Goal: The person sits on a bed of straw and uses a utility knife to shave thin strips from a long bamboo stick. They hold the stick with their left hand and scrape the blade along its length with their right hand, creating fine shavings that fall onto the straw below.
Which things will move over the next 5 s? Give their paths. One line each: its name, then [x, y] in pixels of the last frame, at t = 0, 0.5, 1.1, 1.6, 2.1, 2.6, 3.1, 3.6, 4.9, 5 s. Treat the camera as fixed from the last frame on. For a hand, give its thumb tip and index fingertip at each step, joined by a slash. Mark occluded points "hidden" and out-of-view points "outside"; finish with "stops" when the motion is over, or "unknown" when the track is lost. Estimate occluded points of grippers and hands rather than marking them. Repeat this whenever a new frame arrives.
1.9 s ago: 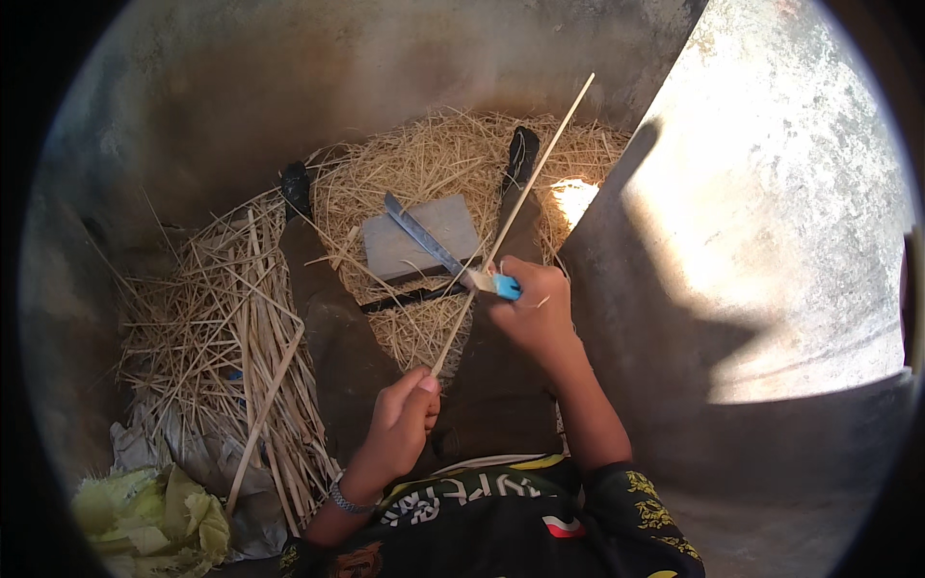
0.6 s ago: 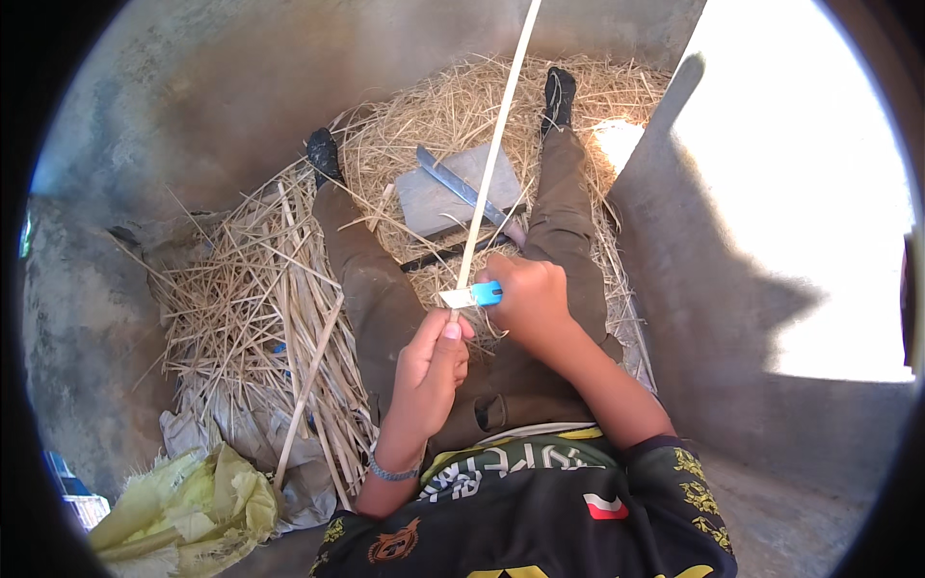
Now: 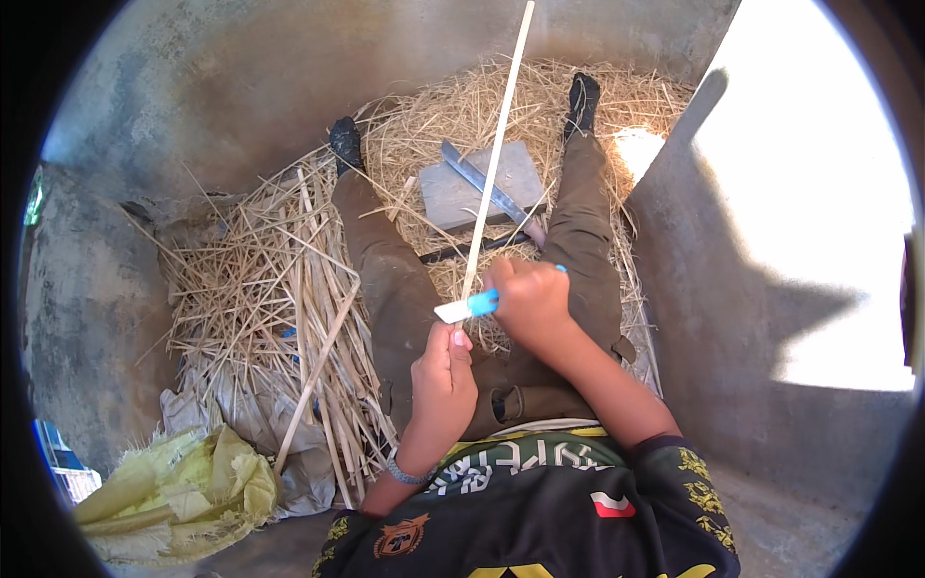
long thin bamboo stick: [488, 188] [511, 217] [349, 245] [369, 217] [377, 228] [395, 238] [399, 226] [398, 227] [405, 238] [405, 238]
blue utility knife: [481, 303] [644, 168] [491, 265] [479, 256] stops
steel machete: [494, 194] [494, 194] [494, 194] [494, 194] [494, 194] [494, 198] [492, 223] [526, 202] [513, 172] [496, 202]
left hand: [461, 333]/[464, 342] [467, 343]/[469, 351] [362, 237]/[353, 245] [371, 222]/[367, 212] [327, 305]/[322, 301] [385, 250]/[380, 258] [390, 234]/[391, 241] [389, 238]/[390, 251] [400, 247]/[391, 256] [398, 249]/[390, 258]
right hand: [495, 277]/[503, 283] [617, 164]/[620, 178] [487, 273]/[497, 267] [437, 204]/[411, 235] [444, 145]/[425, 155] [517, 230]/[536, 214] [533, 274]/[543, 267] [546, 244]/[560, 248] [548, 193]/[550, 195] [543, 214]/[545, 214]

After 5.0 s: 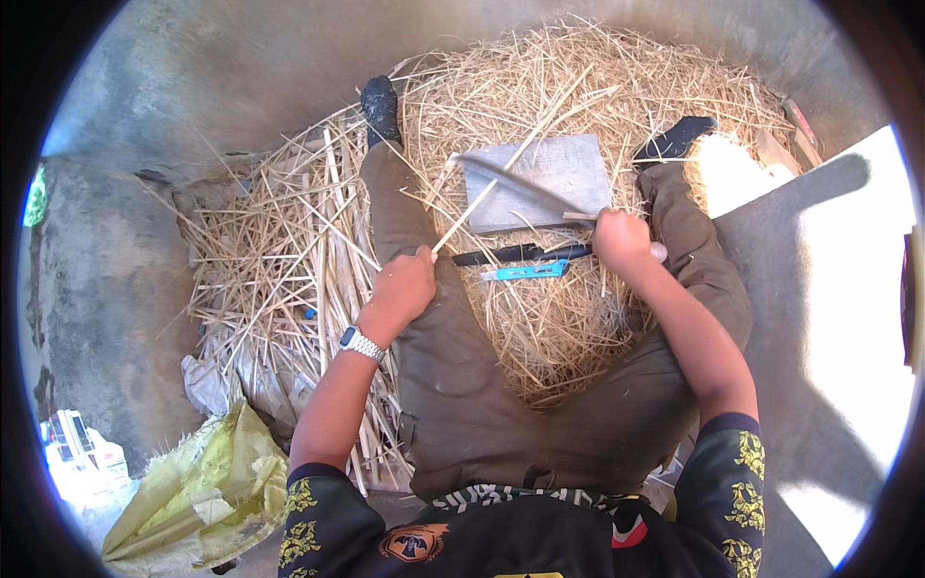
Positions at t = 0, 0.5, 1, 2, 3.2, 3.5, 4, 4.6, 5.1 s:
long thin bamboo stick: [441, 244] [434, 249] [251, 272] [115, 307] [111, 215] [108, 222] [163, 260] [212, 349] [230, 411]
steel machete: [552, 199] [549, 195] [519, 190] [481, 164] [515, 237] [512, 186] [412, 243] [424, 269] [539, 200]
left hand: [432, 259]/[421, 266] [421, 267]/[413, 271] [182, 308]/[166, 330] unknown
right hand: [606, 228]/[607, 225] [598, 236]/[602, 229] [572, 242]/[576, 206] [481, 235]/[491, 224] [519, 258]/[533, 276] [516, 241]/[523, 253] [494, 285]/[508, 289] [478, 306]/[490, 299] [557, 247]/[572, 241]

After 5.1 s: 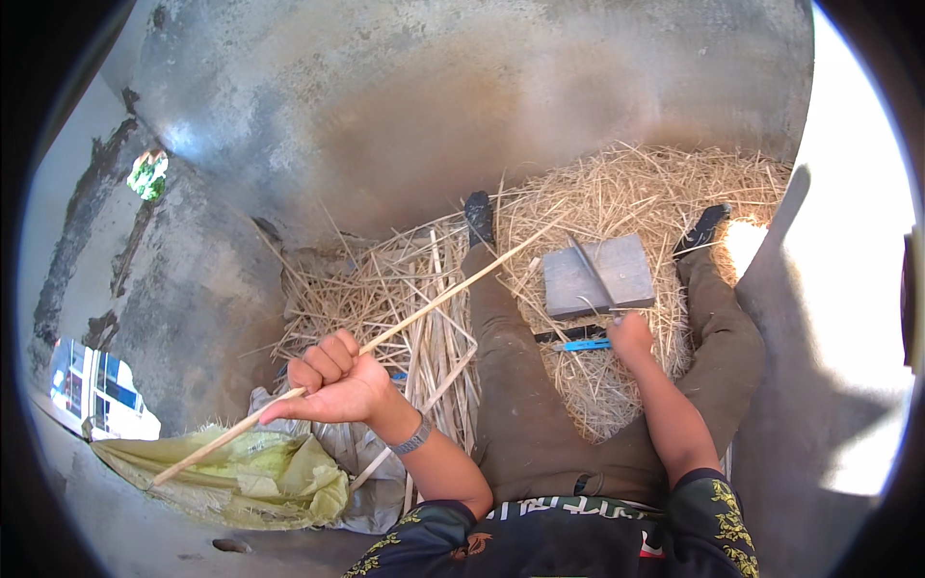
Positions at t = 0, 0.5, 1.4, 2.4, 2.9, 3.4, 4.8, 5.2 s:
long thin bamboo stick: [376, 342] [427, 307] [397, 315] [773, 265] [765, 414] [428, 178] [613, 255] [605, 227]
blue utility knife: [584, 345] [584, 345] [561, 331] [555, 330] [557, 333] [558, 331] [579, 370] [637, 319]
steel machete: [596, 277] [615, 287] [597, 293] stops
left hand: [262, 422]/[318, 387] [274, 425]/[325, 407] [309, 308]/[365, 310] [744, 256]/[675, 247] [767, 384]/[712, 348] [424, 154]/[434, 217] [518, 419]/[506, 415] [517, 431]/[529, 444]
right hand: [612, 325]/[624, 321] [617, 330]/[621, 316] [585, 344]/[594, 335] [596, 329]/[600, 335] [598, 329]/[599, 338] [590, 322]/[596, 326] [584, 276]/[573, 296] [606, 271]/[588, 272]

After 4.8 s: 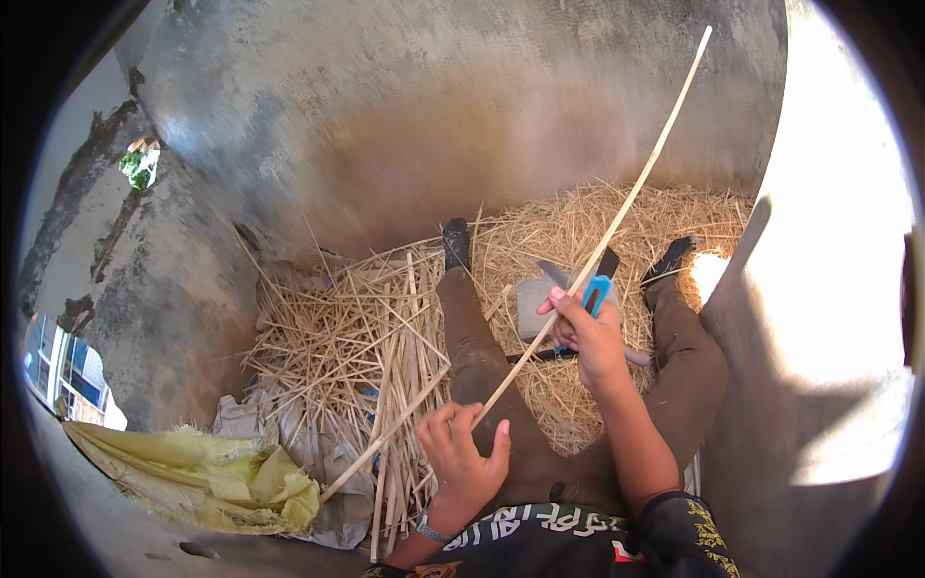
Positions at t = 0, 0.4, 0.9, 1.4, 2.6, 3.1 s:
long thin bamboo stick: [585, 275] [578, 250] [490, 229] [477, 232] [470, 232] [493, 223]
blue utility knife: [597, 290] [580, 273] [472, 356] [483, 350] [483, 365] [493, 359]
left hand: [494, 425]/[482, 422] [492, 439]/[502, 454] [453, 394]/[467, 403] [459, 391]/[466, 397] [458, 396]/[478, 408] [467, 400]/[479, 409]
right hand: [558, 293]/[547, 311] [579, 287]/[561, 289] [479, 371]/[487, 344] [490, 368]/[498, 338] [491, 383]/[494, 347] [501, 367]/[506, 333]

